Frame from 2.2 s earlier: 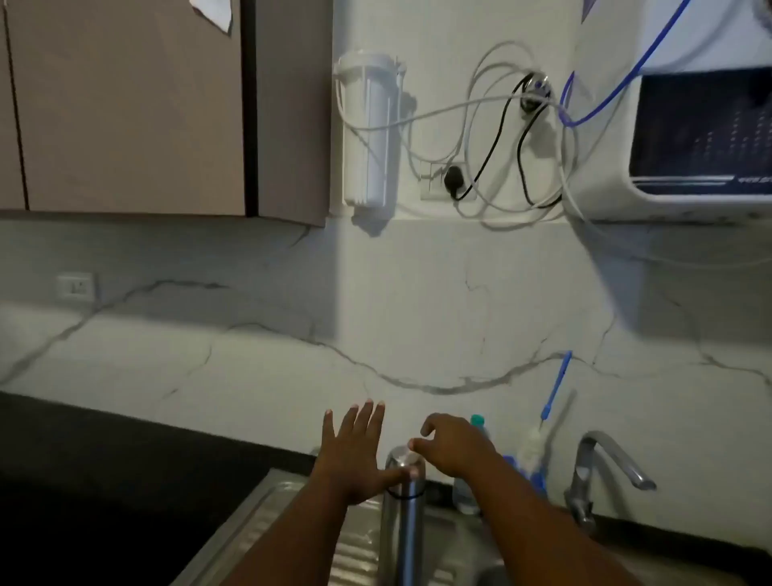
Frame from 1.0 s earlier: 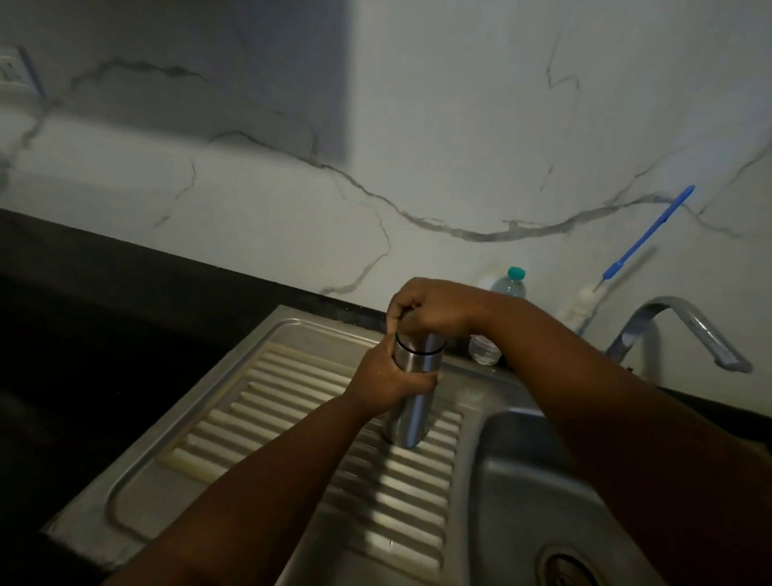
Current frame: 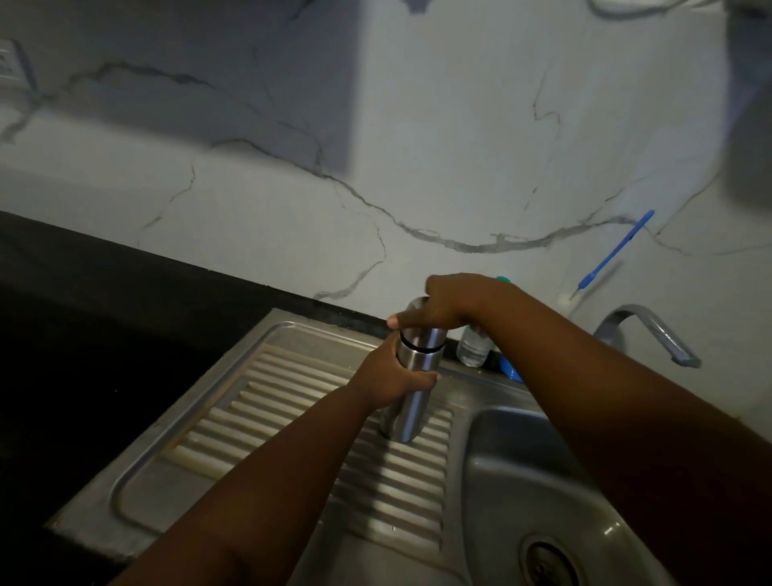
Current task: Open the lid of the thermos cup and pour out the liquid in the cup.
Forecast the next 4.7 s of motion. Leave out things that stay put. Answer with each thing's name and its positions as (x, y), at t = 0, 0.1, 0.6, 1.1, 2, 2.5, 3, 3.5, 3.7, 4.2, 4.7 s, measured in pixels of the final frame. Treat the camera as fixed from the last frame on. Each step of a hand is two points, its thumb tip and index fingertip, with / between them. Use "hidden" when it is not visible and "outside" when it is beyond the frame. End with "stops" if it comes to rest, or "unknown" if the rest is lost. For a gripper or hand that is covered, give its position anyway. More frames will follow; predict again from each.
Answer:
steel thermos body: (410, 394) (409, 396) (411, 391) (411, 390) (413, 385) (412, 392) (394, 388) (386, 381) stops
steel thermos cup lid: (423, 326) (422, 326) (454, 272) (387, 531) (393, 574) stops
left hand: (438, 378)/(429, 341) (437, 380)/(428, 344) (436, 383)/(425, 348) (438, 384)/(424, 351) (440, 386)/(422, 343) (436, 384)/(429, 342) (430, 385)/(430, 342) (426, 384)/(427, 340) (421, 385)/(425, 344) stops
right hand: (396, 322)/(423, 296) (408, 328)/(418, 313) (448, 283)/(458, 253) (389, 555)/(373, 500) (412, 407)/(420, 394) (396, 314)/(434, 312) (397, 314)/(432, 311) (403, 324)/(410, 309) (419, 331)/(393, 324) (407, 316)/(392, 287) (403, 323)/(394, 309)

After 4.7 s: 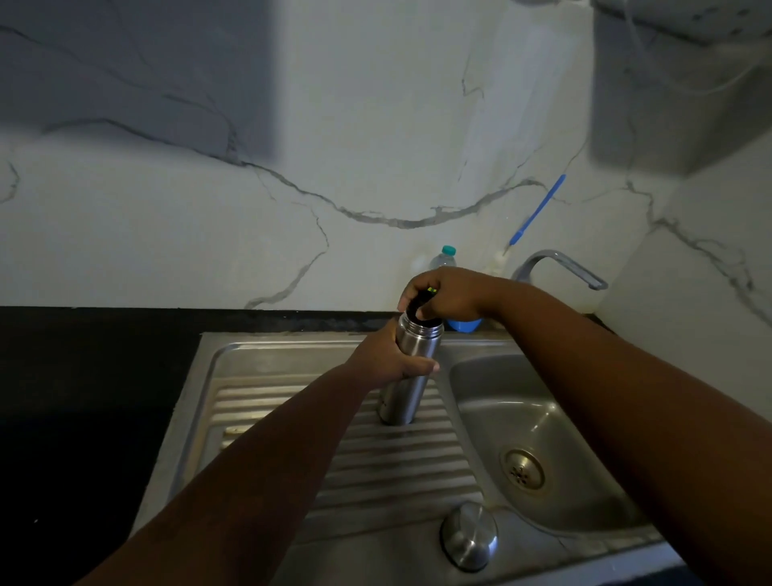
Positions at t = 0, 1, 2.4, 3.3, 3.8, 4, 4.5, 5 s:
steel thermos body: (408, 372) (408, 375) (411, 361) (410, 362) (492, 363) (544, 371) (566, 402) (572, 420)
black thermos stopper: (423, 304) (423, 308) (397, 508) (395, 554) stops
left hand: (439, 369)/(425, 326) (435, 370)/(422, 324) (435, 371)/(417, 329) (437, 374)/(410, 331) (520, 366)/(495, 332) (571, 373)/(543, 333) (598, 415)/(571, 374) (603, 434)/(575, 391)
right hand: (417, 315)/(398, 303) (399, 313)/(428, 292) (399, 527)/(375, 484) (458, 457)/(453, 432) (573, 423)/(569, 413) (611, 427)/(602, 399) (634, 442)/(624, 400) (621, 437)/(611, 402)

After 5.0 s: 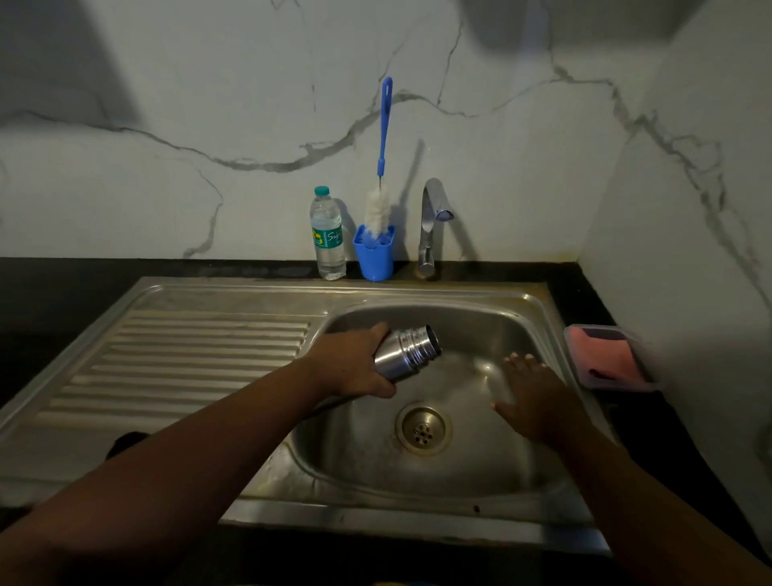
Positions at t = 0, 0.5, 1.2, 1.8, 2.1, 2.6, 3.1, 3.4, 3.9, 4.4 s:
steel thermos body: (365, 367) (370, 374) (377, 390) (380, 392) (381, 396) (387, 402) (389, 403) (389, 403) (385, 400) (382, 399)
left hand: (398, 387)/(393, 339) (400, 399)/(396, 350) (405, 412)/(403, 362) (406, 414)/(405, 363) (407, 417)/(405, 364) (411, 426)/(409, 372) (414, 428)/(412, 377) (412, 429)/(410, 377) (407, 424)/(406, 372) (403, 422)/(403, 369)
right hand: (493, 404)/(511, 365) (528, 422)/(545, 404) (526, 423)/(538, 387) (525, 423)/(539, 385) (523, 422)/(539, 384) (519, 418)/(537, 385) (518, 419)/(535, 381) (520, 418)/(538, 386) stops

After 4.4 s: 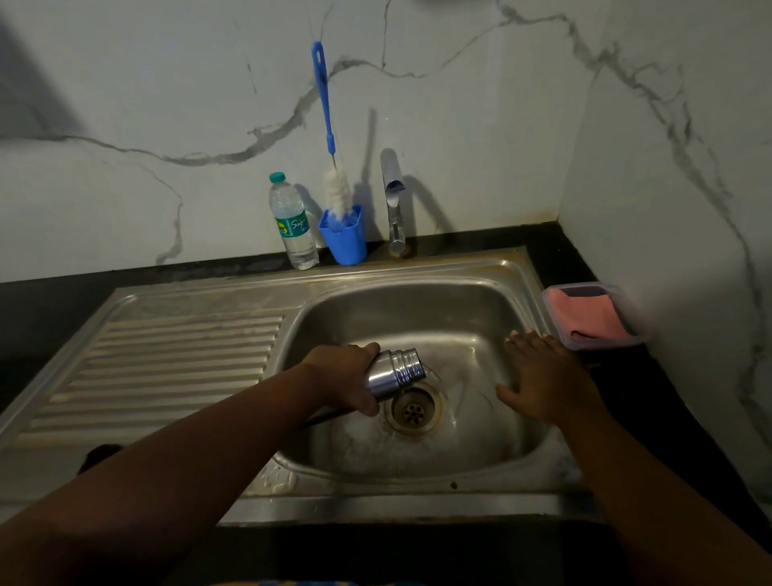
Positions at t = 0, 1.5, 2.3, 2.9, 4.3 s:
right hand: (500, 389)/(520, 356) (498, 387)/(509, 340) (499, 389)/(512, 351) (497, 388)/(507, 344) (502, 392)/(515, 359)

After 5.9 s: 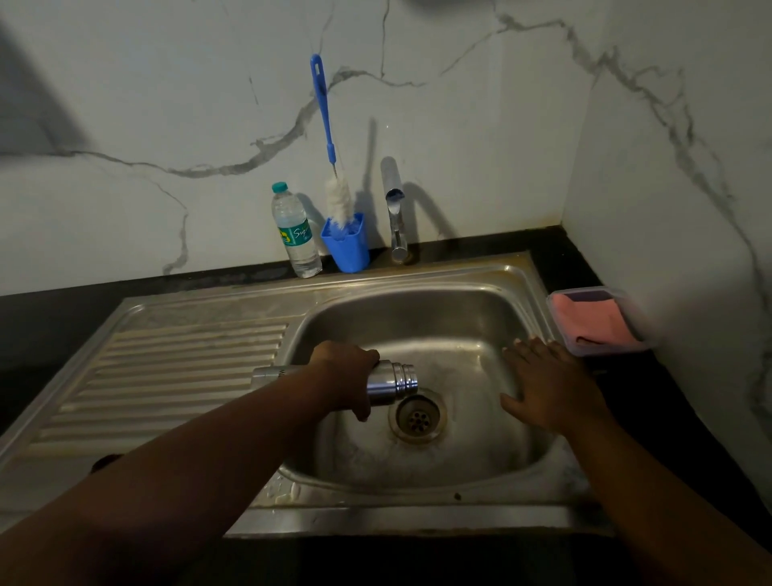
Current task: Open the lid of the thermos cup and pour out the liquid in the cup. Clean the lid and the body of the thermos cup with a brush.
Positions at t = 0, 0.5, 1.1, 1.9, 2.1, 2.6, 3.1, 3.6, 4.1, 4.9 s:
steel thermos body: (338, 385) (330, 367) (335, 344) (141, 297) (46, 332) (8, 407) (15, 427) (18, 434) outside outside
left hand: (368, 414)/(370, 359) (350, 391)/(372, 349) (348, 381)/(371, 351) (73, 335)/(17, 280) outside outside outside outside outside (366, 318)/(349, 269)
right hand: (506, 400)/(518, 364) (507, 402)/(520, 370) (497, 401)/(512, 367) (109, 387)/(142, 341) outside/(22, 376) outside/(10, 430) outside/(16, 445) outside/(31, 408) (204, 391)/(235, 334) (403, 327)/(417, 284)

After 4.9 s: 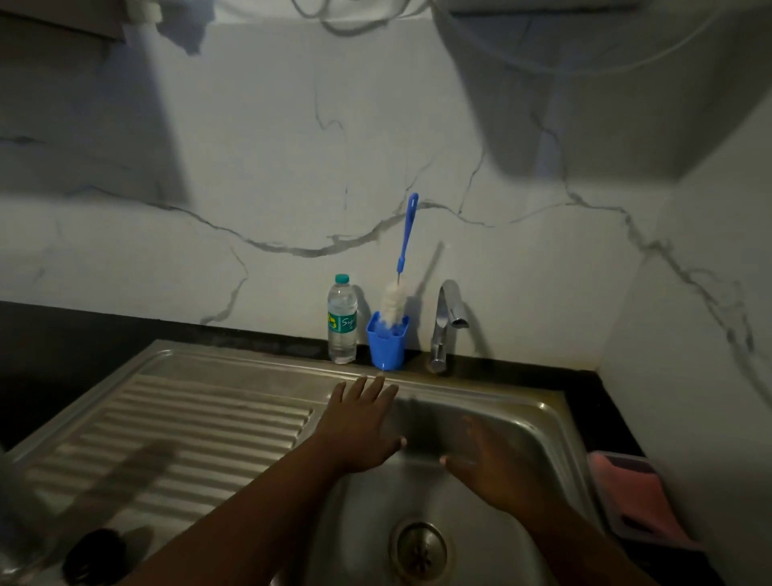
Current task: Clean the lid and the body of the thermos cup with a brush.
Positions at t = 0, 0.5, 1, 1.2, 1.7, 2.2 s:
blue and white bottle brush: (399, 272) (399, 272) (407, 271) (406, 279) (426, 277) (450, 220)
left hand: (405, 435)/(395, 378) (378, 376)/(365, 333) (394, 379)/(398, 328) (394, 380)/(397, 329) (392, 386)/(400, 329) (378, 371)/(383, 321)
right hand: (441, 456)/(459, 410) (365, 281)/(363, 280) (415, 236)/(421, 231) (413, 240)/(422, 241) (449, 244)/(448, 252) (489, 180)/(487, 190)

